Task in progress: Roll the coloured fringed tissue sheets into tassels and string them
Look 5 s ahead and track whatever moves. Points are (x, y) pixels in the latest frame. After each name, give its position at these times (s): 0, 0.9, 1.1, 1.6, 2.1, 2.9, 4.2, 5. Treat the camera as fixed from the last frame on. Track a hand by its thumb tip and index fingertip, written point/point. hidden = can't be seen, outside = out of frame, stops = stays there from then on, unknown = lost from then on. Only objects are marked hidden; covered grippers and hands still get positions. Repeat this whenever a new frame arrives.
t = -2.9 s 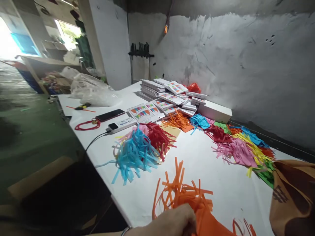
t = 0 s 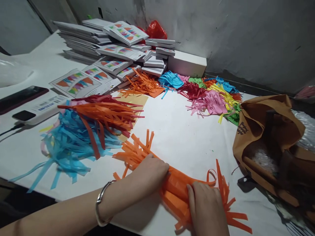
orange fringed tissue sheet: (177, 188) (170, 186) (174, 186) (172, 186) (175, 189) (174, 187) (172, 187) (177, 189)
left hand: (162, 170)/(159, 180) (147, 153)/(156, 157) (163, 182)/(161, 191) (163, 181)/(162, 187) (161, 182)/(160, 187) (164, 179)/(166, 181) (166, 182)/(165, 188) (173, 184)/(168, 188)
right hand: (192, 185)/(191, 199) (185, 195)/(177, 189) (187, 194)/(178, 187) (181, 192)/(176, 180) (193, 194)/(188, 193) (181, 189)/(174, 194) (179, 189)/(170, 193) (189, 187)/(181, 192)

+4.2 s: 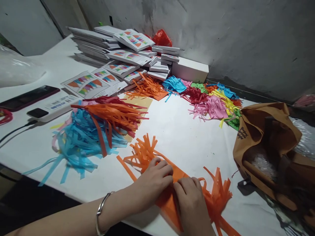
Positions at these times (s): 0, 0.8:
left hand: (169, 181)/(168, 187) (175, 185)/(171, 187)
right hand: (182, 188)/(173, 192) (192, 187)/(184, 192)

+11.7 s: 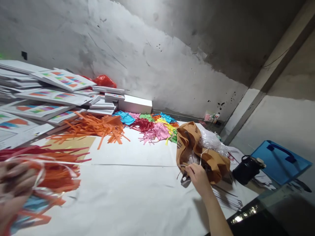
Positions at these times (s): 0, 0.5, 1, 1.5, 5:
thin white ribbon: (125, 165) (127, 180) (133, 169) (113, 176) (117, 187)
right hand: (185, 166)/(184, 176) (184, 174)/(182, 184) (197, 175)/(196, 184) (154, 190)/(153, 202) unknown

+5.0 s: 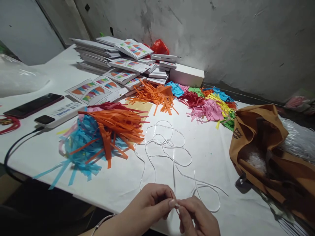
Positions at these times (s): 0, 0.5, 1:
left hand: (180, 200)/(173, 212) (169, 179)/(166, 192) (181, 198)/(181, 201)

